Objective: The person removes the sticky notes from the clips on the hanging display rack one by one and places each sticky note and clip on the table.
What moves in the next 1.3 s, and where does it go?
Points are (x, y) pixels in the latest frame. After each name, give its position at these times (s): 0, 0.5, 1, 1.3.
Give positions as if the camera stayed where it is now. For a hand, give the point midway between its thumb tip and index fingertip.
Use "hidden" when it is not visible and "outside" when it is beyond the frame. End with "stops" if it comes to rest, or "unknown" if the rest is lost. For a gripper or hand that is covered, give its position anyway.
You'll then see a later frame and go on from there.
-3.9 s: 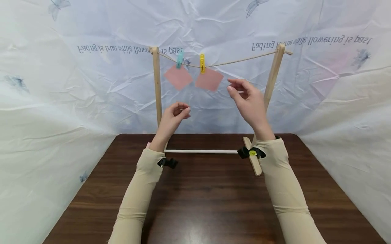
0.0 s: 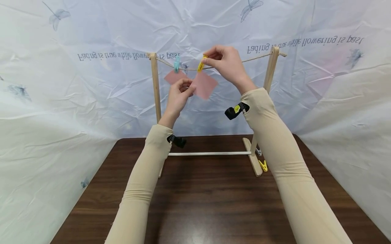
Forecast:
pink sticky note: (203, 85) (202, 86) (201, 88) (195, 94)
yellow clothespin: (202, 64) (206, 55) (219, 51) (244, 52)
left hand: (196, 83) (194, 84) (192, 86) (187, 90)
right hand: (203, 56) (211, 48) (224, 44) (242, 43)

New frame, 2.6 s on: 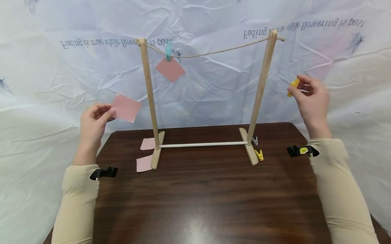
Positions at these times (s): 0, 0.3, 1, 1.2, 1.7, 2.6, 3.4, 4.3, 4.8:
pink sticky note: (126, 108) (121, 120) (118, 140) (121, 147) (132, 166) (140, 182) stops
yellow clothespin: (293, 87) (287, 109) (272, 151) (270, 158) (267, 165) (265, 168) stops
left hand: (112, 108) (108, 120) (108, 140) (111, 146) (127, 161) (139, 178) (138, 178) (134, 174) (132, 162)
right hand: (296, 80) (289, 103) (274, 146) (272, 154) (268, 163) (267, 165) (267, 165) (273, 160) (278, 148)

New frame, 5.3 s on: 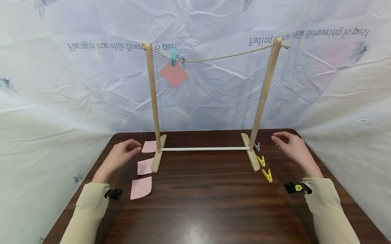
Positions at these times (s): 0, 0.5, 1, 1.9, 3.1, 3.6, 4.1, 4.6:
left hand: (140, 148) (143, 125) (152, 108) (167, 91) (172, 84) (172, 87) stops
right hand: (275, 136) (267, 109) (252, 80) (201, 34) (173, 48) (171, 49) (173, 49) (175, 50)

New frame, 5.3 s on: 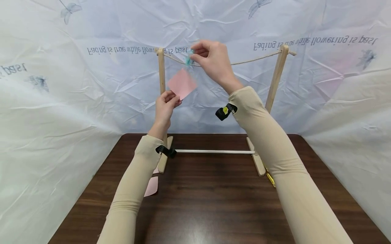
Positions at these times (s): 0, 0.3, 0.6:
pink sticky note: (182, 84) (179, 90) (176, 95)
teal clothespin: (189, 58) (202, 61) (221, 68)
left hand: (179, 95) (175, 99) (172, 101)
right hand: (191, 51) (204, 53) (218, 59)

